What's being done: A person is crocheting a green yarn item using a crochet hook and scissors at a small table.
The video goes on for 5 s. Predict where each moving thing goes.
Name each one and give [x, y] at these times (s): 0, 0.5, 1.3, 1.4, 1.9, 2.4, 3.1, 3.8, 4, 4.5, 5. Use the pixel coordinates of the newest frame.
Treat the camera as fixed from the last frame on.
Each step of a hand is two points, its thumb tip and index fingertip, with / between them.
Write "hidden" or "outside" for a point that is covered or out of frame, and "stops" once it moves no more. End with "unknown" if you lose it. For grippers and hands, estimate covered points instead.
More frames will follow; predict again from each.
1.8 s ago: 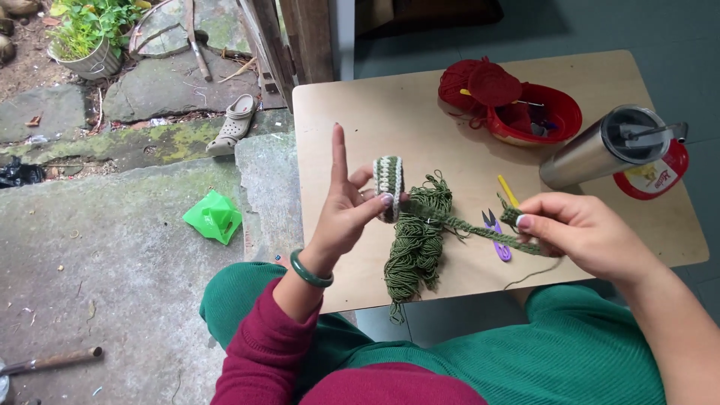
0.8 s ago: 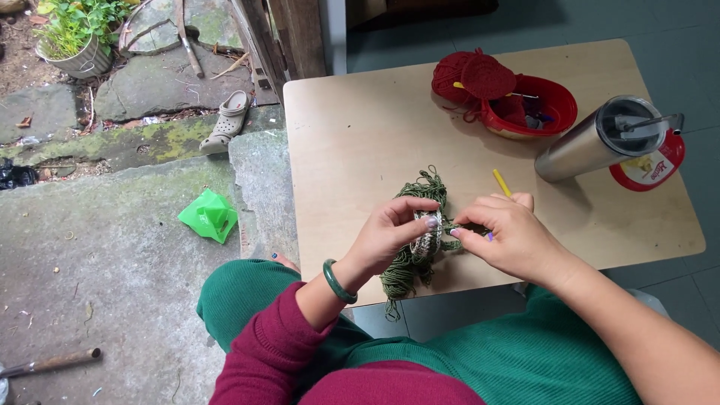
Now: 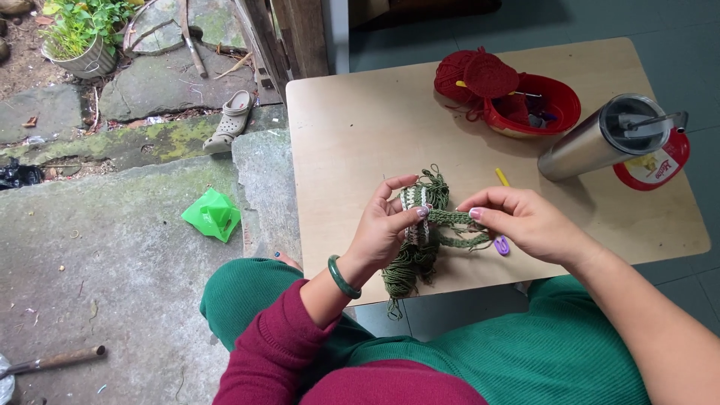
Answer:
yellow crochet hook: [503, 179] [503, 179] [503, 179] [503, 179] [503, 179] [503, 179] [503, 179] [493, 191] [492, 183] [418, 222] [436, 207]
left hand: [423, 212]/[411, 181] [430, 222]/[425, 188] [424, 229]/[427, 194] [427, 229]/[433, 200] [428, 242]/[437, 191] [419, 232]/[429, 193] [419, 228]/[420, 201] [413, 228]/[418, 200] [414, 230]/[419, 202] [426, 227]/[432, 204] [427, 234]/[441, 204]
right hand: [473, 212]/[456, 210] [468, 241]/[465, 241] [451, 249]/[444, 242] [453, 249]/[445, 245] [448, 242]/[441, 240] [461, 212]/[457, 214] [483, 216]/[493, 216] [502, 202]/[519, 205] [505, 190]/[518, 190] [439, 231]/[433, 225] [432, 227]/[430, 227]

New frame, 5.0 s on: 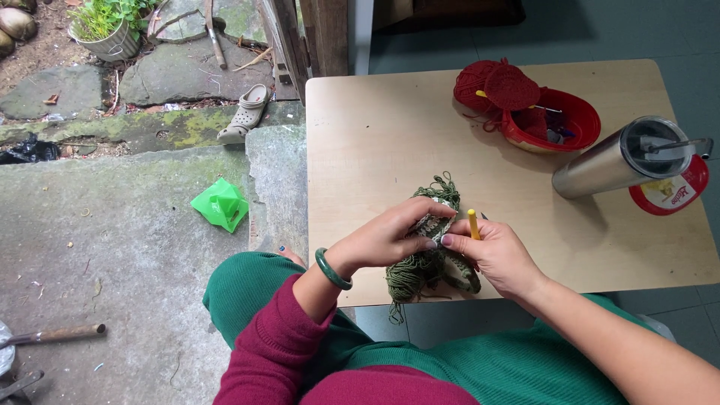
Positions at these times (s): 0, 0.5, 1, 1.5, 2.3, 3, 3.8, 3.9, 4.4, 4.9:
green and white crocheted band with green strap: [434, 228] [436, 228] [444, 217] [448, 221] [436, 226] [444, 261] [444, 254] [439, 254] [444, 247] [438, 247]
yellow crochet hook: [474, 226] [473, 226] [489, 226] [498, 240] [484, 284] [474, 220] hidden hidden [547, 291] hidden
left hand: [436, 244]/[453, 215] [439, 252]/[458, 201] [436, 247]/[449, 237] [439, 235]/[440, 236] [423, 217]/[428, 212] [442, 242]/[443, 239] [440, 230]/[439, 232] [439, 230]/[439, 234] [442, 228]/[441, 227] [436, 228]/[436, 226]
right hand: [441, 237]/[439, 237] [441, 239]/[447, 243] [447, 235]/[456, 237] [458, 247]/[448, 238] [451, 253]/[454, 229] [469, 210]/[465, 194] [461, 236]/[447, 225] [471, 243]/[444, 226] [593, 252]/[548, 230] [472, 279]/[468, 263]

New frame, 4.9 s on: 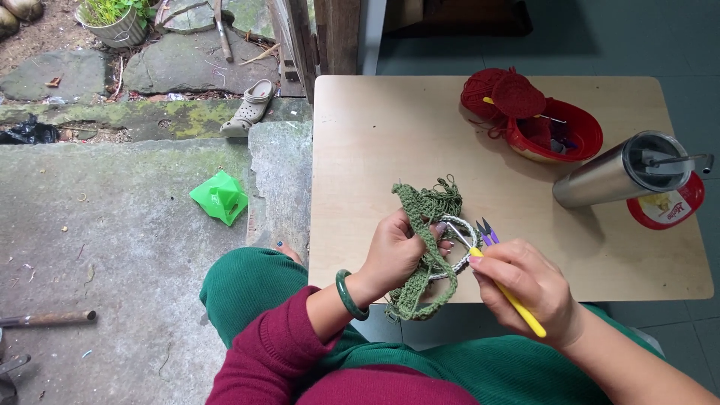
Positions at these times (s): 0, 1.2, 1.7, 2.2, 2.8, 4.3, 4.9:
green and white crocheted band with green strap: [443, 247] [444, 245] [441, 250] [442, 251] [437, 251] [441, 230] [431, 222]
yellow crochet hook: [497, 281] [473, 286] [464, 289] [466, 291] [505, 278] [480, 252] [472, 259]
left hand: [442, 229]/[442, 226] [439, 234]/[437, 221] [430, 242]/[445, 220] [435, 242]/[447, 220] [438, 234]/[454, 208] [424, 224]/[447, 191] [426, 215]/[436, 188]
right hand: [478, 278]/[475, 262] [459, 274]/[459, 266] [456, 283]/[453, 283] [456, 282]/[459, 285] [480, 268]/[475, 256] [466, 256]/[456, 244] [460, 266]/[448, 257]

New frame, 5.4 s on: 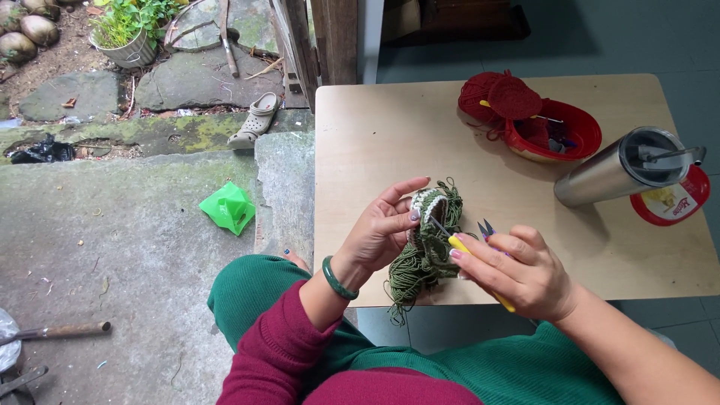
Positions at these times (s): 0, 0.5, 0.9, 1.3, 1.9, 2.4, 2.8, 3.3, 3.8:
green and white crocheted band with green strap: [430, 216] [438, 218] [440, 222] [440, 222] [436, 221] [438, 220] [431, 224] [434, 224] [407, 216]
yellow crochet hook: [471, 260] [506, 213] [505, 211] [506, 211] [527, 199] [468, 250] [470, 249] [463, 251] [502, 230]
left hand: [421, 214]/[424, 181] [434, 229]/[435, 194] [438, 236]/[445, 207] [438, 233]/[443, 205] [431, 229]/[435, 203] [447, 227]/[442, 198] [438, 221]/[432, 195] [438, 230]/[434, 208] [405, 197]/[411, 178]
right hand: [459, 269]/[453, 257] [523, 207]/[499, 204] [519, 202]/[507, 204] [521, 204]/[506, 202] [549, 189]/[541, 192] [427, 272]/[448, 232] [441, 259]/[440, 229] [429, 263]/[446, 229] [462, 229]/[457, 223]

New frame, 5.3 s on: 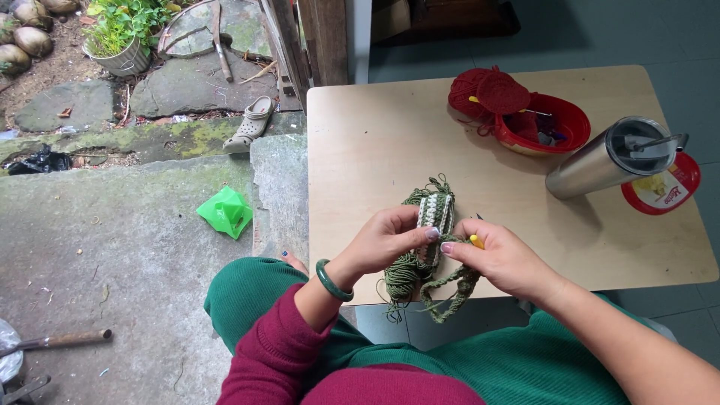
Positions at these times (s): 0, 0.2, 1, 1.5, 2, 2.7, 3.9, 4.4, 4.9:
green and white crocheted band with green strap: [433, 225] [430, 230] [433, 238] [428, 239] [427, 242] [452, 217] [452, 209] [433, 248] [425, 252]
yellow crochet hook: [476, 241] [474, 239] [488, 235] [478, 237] [477, 234] [520, 204] [522, 208] [502, 249] [476, 263]
left hand: [439, 234]/[441, 229] [435, 228]/[435, 212] [443, 261]/[449, 227] [440, 253]/[448, 215] [436, 253]/[436, 197] [432, 234]/[443, 229] [440, 235]/[442, 222] [416, 235]/[442, 219] [414, 235]/[424, 190]
right hand: [445, 245]/[452, 256] [444, 245]/[449, 254] [457, 243]/[446, 244] [449, 241]/[446, 236] [444, 233]/[444, 244] [480, 196]/[479, 208] [478, 215]/[473, 210] [465, 272]/[455, 242] [448, 281]/[445, 245]

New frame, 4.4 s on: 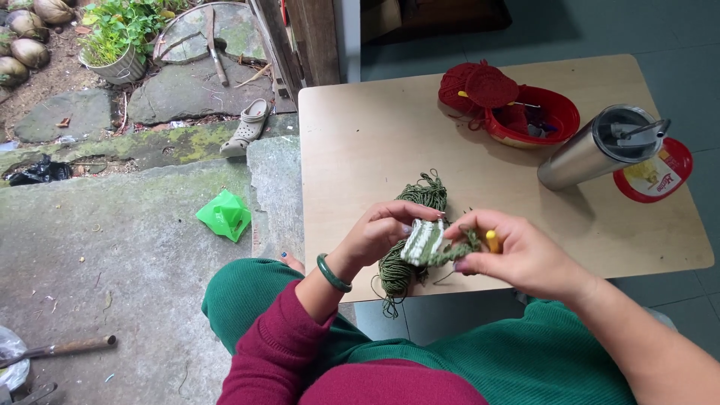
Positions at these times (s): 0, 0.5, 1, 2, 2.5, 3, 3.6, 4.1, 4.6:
green and white crocheted band with green strap: [425, 242] [417, 247] [423, 240] [408, 214] [388, 201] [378, 198] [388, 198] stops
yellow crochet hook: [493, 241] [469, 256] [466, 252] [475, 219] [479, 246] [501, 284] [486, 246] [577, 234] [499, 291]
left hand: [408, 230]/[434, 213] [406, 230]/[413, 184] [408, 229]/[413, 206] [408, 215]/[402, 184] [389, 199]/[381, 171] [379, 196]/[370, 171] [391, 197]/[383, 173] stops
right hand: [457, 265]/[446, 236] [441, 275]/[438, 239] [434, 251]/[434, 224] [453, 233]/[446, 204] [474, 251]/[467, 251] [480, 300]/[472, 279] [467, 249]/[468, 240] [557, 241]/[577, 225] [480, 295]/[496, 282]

